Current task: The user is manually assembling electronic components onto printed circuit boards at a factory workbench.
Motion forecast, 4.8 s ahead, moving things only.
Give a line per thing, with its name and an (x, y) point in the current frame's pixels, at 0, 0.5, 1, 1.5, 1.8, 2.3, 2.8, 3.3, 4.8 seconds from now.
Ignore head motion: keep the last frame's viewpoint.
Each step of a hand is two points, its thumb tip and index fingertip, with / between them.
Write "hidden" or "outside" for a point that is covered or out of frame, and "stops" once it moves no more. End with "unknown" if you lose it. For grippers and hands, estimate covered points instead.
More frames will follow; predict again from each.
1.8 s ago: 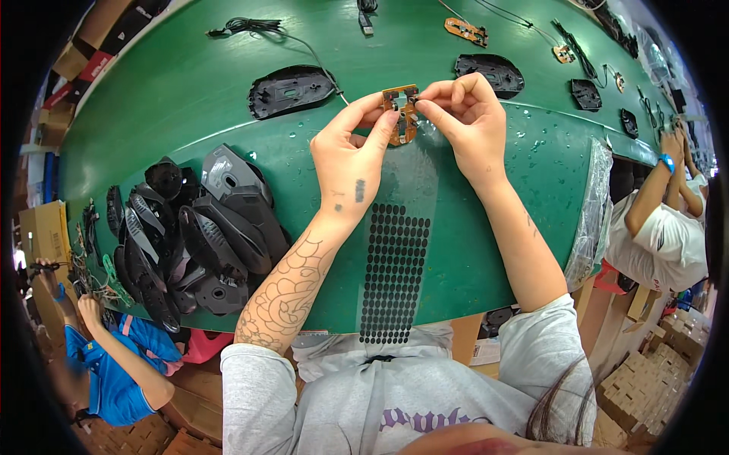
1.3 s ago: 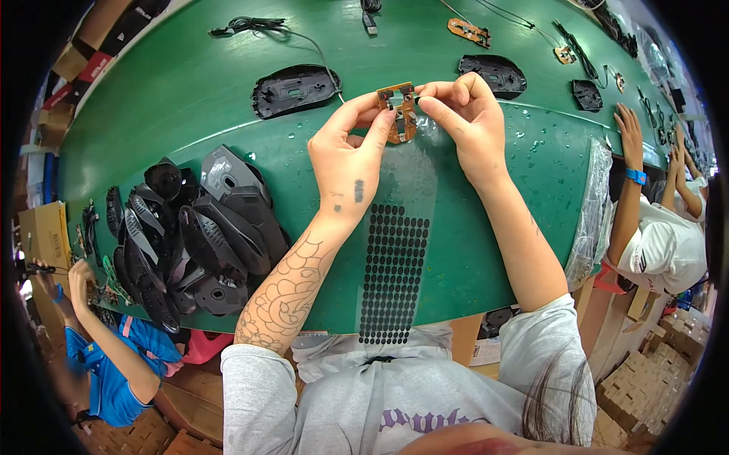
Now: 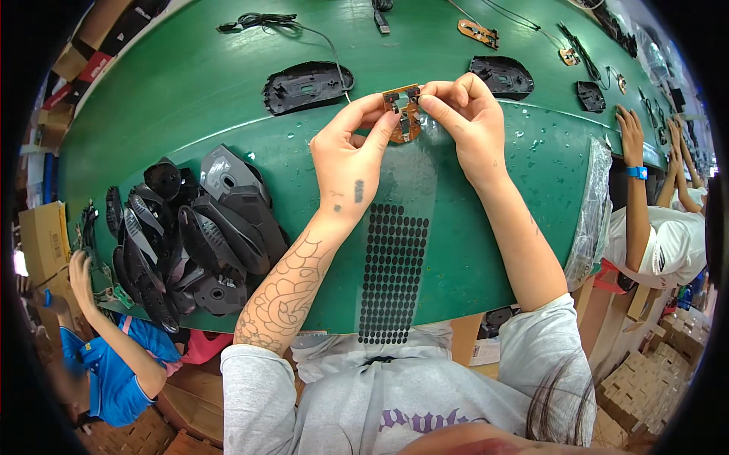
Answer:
orange circuit board with cable: (402, 113) (404, 113) (404, 114) (406, 116) (420, 93) (411, 94) (411, 93) (412, 95) (429, 101)
left hand: (394, 121)/(387, 99) (395, 122)/(391, 99) (396, 123)/(394, 101) (395, 122)/(389, 98) (391, 121)/(388, 94) (391, 212)/(390, 208) (389, 216)/(390, 211) (389, 217)/(392, 212) (400, 103)/(397, 89)

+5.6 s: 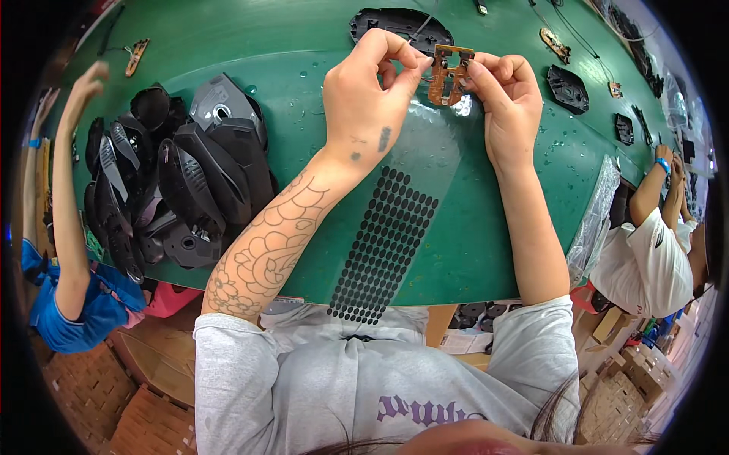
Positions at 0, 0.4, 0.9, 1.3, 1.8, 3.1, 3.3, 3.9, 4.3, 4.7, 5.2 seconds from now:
orange circuit board with cable: (449, 75) (448, 75) (448, 76) (438, 77) hidden outside stops
clear sheet of black oval pads: (390, 226) (390, 226) (390, 226) (390, 226) (390, 226) (406, 249) (387, 217) (388, 190) (377, 189) stops
right hand: (478, 70)/(500, 81) (475, 70)/(499, 80) (474, 72)/(500, 83) (468, 70)/(490, 75) (481, 53)/(472, 46) (426, 97)/(419, 81) (396, 118)/(390, 96) (384, 126)/(377, 111) (392, 103)/(385, 93) (400, 62)/(389, 43) (195, 247)/(175, 257)

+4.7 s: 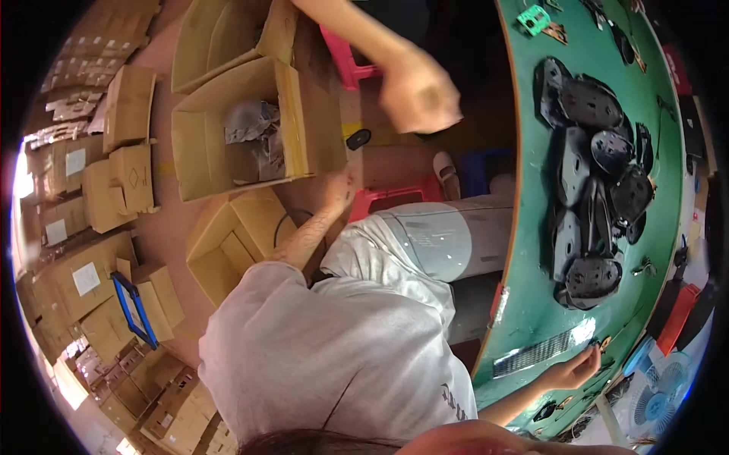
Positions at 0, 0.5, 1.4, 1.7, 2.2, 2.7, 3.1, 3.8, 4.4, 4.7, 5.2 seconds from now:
orange circuit board with cable: (652, 194) (652, 194) (652, 194) (652, 194) (652, 194) (640, 171) (632, 158) (641, 275) (598, 300) (587, 304) (582, 314)
clear sheet of black oval pads: (542, 351) (542, 351) (542, 351) (542, 351) (542, 351) (546, 345) (545, 338) (540, 332) (542, 336) (544, 344) (552, 342)
left hand: (352, 183)/(355, 172) (376, 197)/(370, 192) (520, 331)/(551, 325) (517, 331)/(552, 323) (519, 332)/(554, 321) (638, 282)/(644, 272) (635, 180)/(633, 164) (640, 285)/(639, 283) (591, 313)/(589, 309) (586, 314)/(589, 309) (581, 316)/(588, 307)
right hand: (586, 352)/(594, 348) (575, 289)/(581, 279) (562, 324)/(566, 322) (563, 320)/(567, 318) (564, 322)/(568, 322) (568, 332)/(571, 332) (575, 317)/(579, 319) (582, 312)/(586, 314) (582, 317)/(585, 320) (584, 326)/(586, 327) (581, 337)/(587, 336)

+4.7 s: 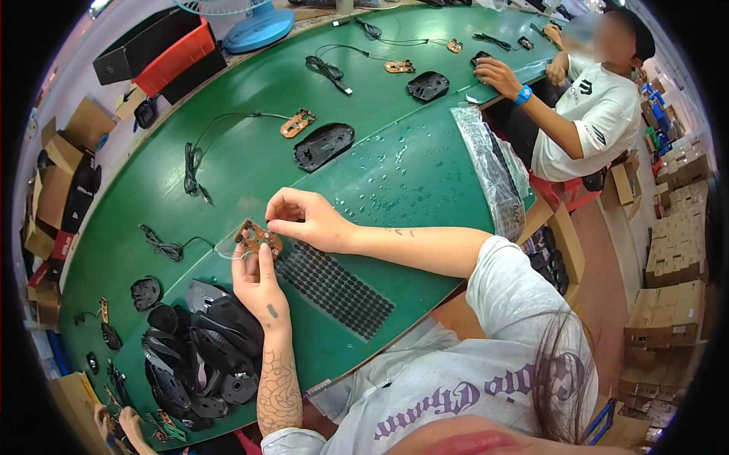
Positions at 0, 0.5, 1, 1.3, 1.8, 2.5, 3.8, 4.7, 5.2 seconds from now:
orange circuit board with cable: (257, 240) (271, 237) (276, 240) (278, 242) (276, 242) (275, 242) (276, 221) stops
left hand: (260, 250)/(256, 240) (268, 253)/(256, 242) (276, 257)/(263, 244) (274, 256)/(261, 240) (271, 257)/(258, 240) (271, 258)/(255, 237) (279, 265)/(271, 252) (289, 263)/(285, 259) (289, 262)/(285, 259)
right hand: (273, 230)/(271, 222) (283, 221)/(276, 211) (288, 234)/(283, 219) (284, 233)/(286, 207) (283, 234)/(286, 208) (281, 235)/(285, 210) (278, 214)/(270, 210) stops

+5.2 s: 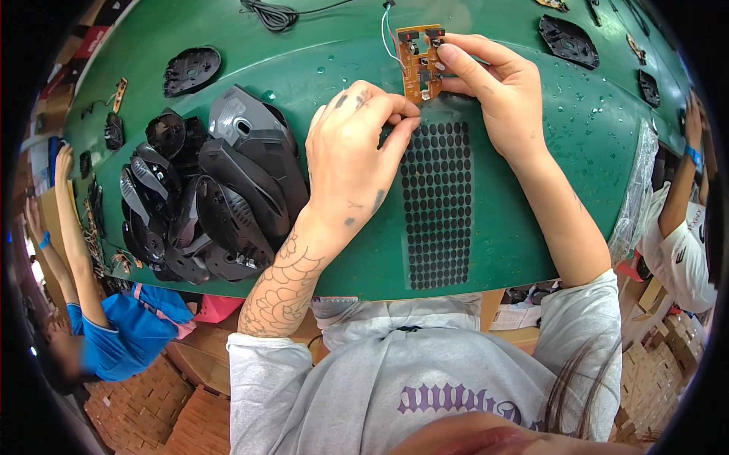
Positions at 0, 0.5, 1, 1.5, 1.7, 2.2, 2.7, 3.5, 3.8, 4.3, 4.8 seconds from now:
orange circuit board with cable: (421, 63) (425, 60) (415, 73) (405, 84) (404, 84) (411, 82) (415, 81) (412, 86) (412, 85) (424, 80) hidden
left hand: (408, 126)/(407, 119) (411, 124)/(412, 118) (380, 90)/(367, 84) (381, 88)/(355, 93) (378, 87)/(352, 96) (385, 92)/(355, 105) (388, 94)/(361, 106) (391, 90)/(358, 107) (392, 89)/(364, 100) (393, 90)/(389, 68) (329, 2)/outside
right hand: (443, 56)/(433, 39) (447, 52)/(436, 38) (439, 56)/(428, 41) (433, 69)/(424, 52) (432, 69)/(423, 52) (437, 67)/(429, 52) (445, 65)/(434, 49) (439, 66)/(428, 50) (440, 64)/(427, 49) (445, 67)/(431, 54) (437, 51)/(418, 38)

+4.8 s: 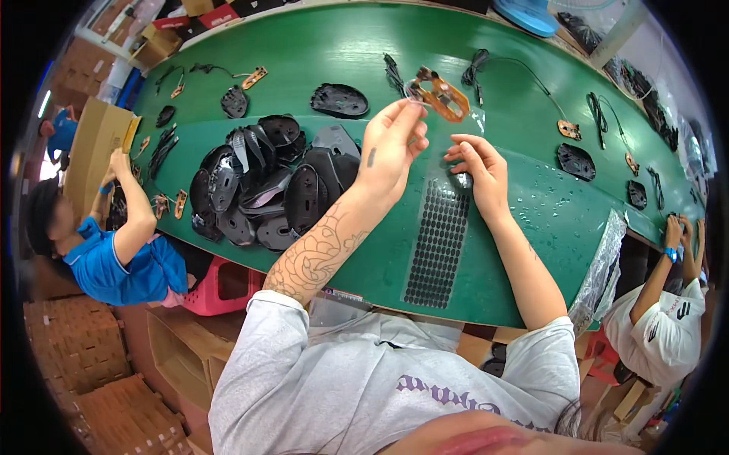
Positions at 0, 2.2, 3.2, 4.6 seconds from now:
orange circuit board with cable: (440, 96) (364, 64) (359, 68) hidden
orange circuit board with cable: (254, 77) (254, 77) (278, 82) (416, 156)
left hand: (416, 104)/(424, 106) (359, 56)/(359, 58) (280, 86)/(272, 88) (426, 146)/(417, 138)
right hand: (461, 147)/(453, 138) (449, 154)/(442, 148) (450, 154)/(443, 146) (445, 183)/(450, 167)

